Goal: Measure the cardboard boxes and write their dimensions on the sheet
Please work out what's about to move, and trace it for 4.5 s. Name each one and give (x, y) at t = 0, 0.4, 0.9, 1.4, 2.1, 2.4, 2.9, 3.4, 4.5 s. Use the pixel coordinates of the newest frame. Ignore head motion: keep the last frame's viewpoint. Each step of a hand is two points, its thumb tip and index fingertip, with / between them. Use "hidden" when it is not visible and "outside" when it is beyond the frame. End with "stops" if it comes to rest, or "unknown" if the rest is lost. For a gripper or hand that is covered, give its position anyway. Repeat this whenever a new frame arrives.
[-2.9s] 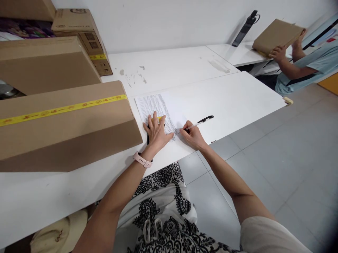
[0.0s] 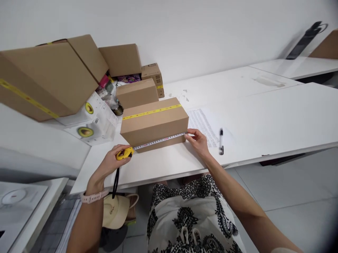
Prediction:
yellow tape measure: (125, 153) (116, 153) (118, 129) (119, 122) (119, 122) (119, 123) (119, 124) (115, 124) (180, 164)
long cardboard box with yellow tape: (155, 124) (160, 132) (159, 125) stops
left hand: (130, 157)/(131, 148) (122, 157)/(126, 148) (121, 124)/(124, 127) (123, 117)/(124, 122) (123, 117)/(124, 122) (123, 118)/(124, 123) (124, 118)/(125, 123) (121, 118)/(121, 123) (177, 145)/(177, 139)
right hand: (185, 135)/(187, 133) (193, 130)/(196, 131) (182, 111)/(189, 112) (181, 111)/(187, 112) (181, 110)/(187, 111) (182, 110)/(187, 112) (181, 111)/(185, 113) (184, 104)/(187, 105) (161, 103)/(160, 102)

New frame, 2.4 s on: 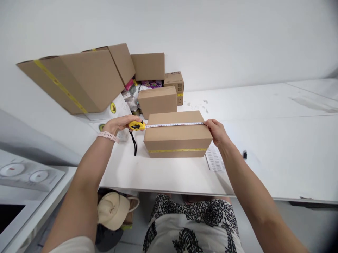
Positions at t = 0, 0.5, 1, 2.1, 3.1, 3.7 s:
yellow tape measure: (137, 126) (136, 126) (134, 127) (196, 185) (189, 187) (167, 183)
left hand: (142, 122)/(142, 127) (142, 122)/(143, 127) (141, 122)/(140, 127) (198, 166)/(195, 155) (191, 169)/(189, 158) (173, 184)/(175, 174)
right hand: (203, 123)/(208, 126) (201, 123)/(206, 126) (207, 117)/(210, 119) (184, 114)/(182, 111) (182, 113)/(182, 112) (216, 104)/(216, 107)

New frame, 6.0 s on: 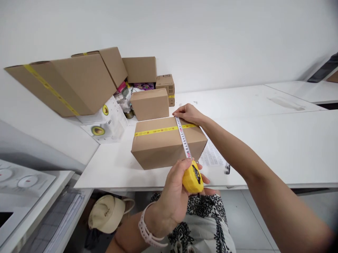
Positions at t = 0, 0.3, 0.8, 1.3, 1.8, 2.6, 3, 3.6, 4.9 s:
black and clear pen: (227, 168) (227, 168) (227, 168) (227, 168) (227, 168) (257, 152) (243, 153) (257, 148) (247, 150)
yellow tape measure: (193, 178) (204, 192) (208, 199) (206, 198) (213, 186) (210, 162) hidden hidden hidden
left hand: (192, 158)/(197, 165) (203, 171)/(205, 174) (207, 176)/(208, 174) (206, 178)/(208, 177) (226, 196)/(197, 155) (213, 166)/(220, 160) (215, 163)/(221, 158) stops
right hand: (174, 116)/(175, 118) (174, 117)/(176, 119) (173, 117)/(177, 119) (173, 113)/(177, 115) (222, 175)/(221, 167) (247, 152)/(244, 148) (237, 146)/(228, 144) (229, 148)/(233, 153) (226, 151)/(231, 155)

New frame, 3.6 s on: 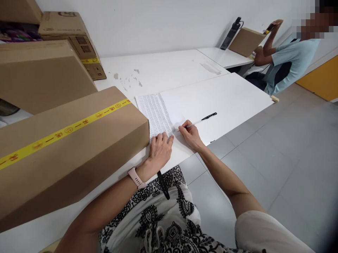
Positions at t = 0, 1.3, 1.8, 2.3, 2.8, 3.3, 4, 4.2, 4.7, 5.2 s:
black and clear pen: (200, 121) (193, 125) (194, 125) (194, 125) (195, 124) (195, 124) (195, 120) stops

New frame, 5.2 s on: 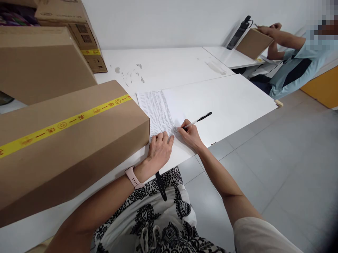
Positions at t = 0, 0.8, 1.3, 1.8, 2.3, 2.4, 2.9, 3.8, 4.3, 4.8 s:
black and clear pen: (196, 122) (197, 122) (197, 122) (197, 121) (198, 122) (197, 122) (187, 133) (183, 157) stops
yellow tape measure: hidden hidden hidden hidden hidden hidden hidden (131, 234) outside outside
left hand: (168, 144)/(172, 135) (168, 144)/(173, 136) (168, 144)/(172, 135) (168, 144)/(172, 135) (168, 144)/(172, 135) (168, 144)/(172, 135) (167, 144)/(171, 137) (140, 220)/(128, 195) (59, 249)/(68, 220) (19, 243)/(30, 214)
right hand: (179, 128)/(182, 130) (179, 129)/(183, 130) (180, 128)/(183, 130) (180, 128)/(184, 130) (180, 128)/(184, 130) (180, 128)/(184, 129) (187, 124)/(182, 114) (131, 227)/(138, 208) (180, 148)/(178, 149) (163, 127)/(163, 127)

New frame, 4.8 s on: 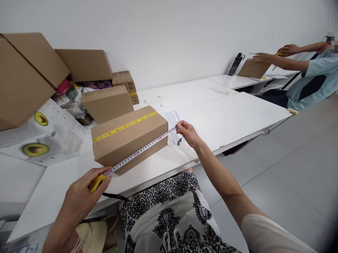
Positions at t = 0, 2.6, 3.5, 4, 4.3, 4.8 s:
yellow tape measure: (98, 183) (78, 164) (76, 168) (71, 183) (162, 225) (179, 207)
long cardboard box with yellow tape: (129, 138) (140, 149) (141, 148) (140, 151) stops
left hand: (109, 177)/(110, 169) (100, 154)/(98, 161) (98, 158)/(96, 166) (97, 168)/(98, 173) (168, 230)/(159, 179) (178, 208)/(167, 170)
right hand: (177, 124)/(177, 127) (165, 123)/(165, 120) (163, 125)/(165, 125) (166, 107)/(165, 111) (138, 114)/(140, 114) (133, 125)/(137, 126)

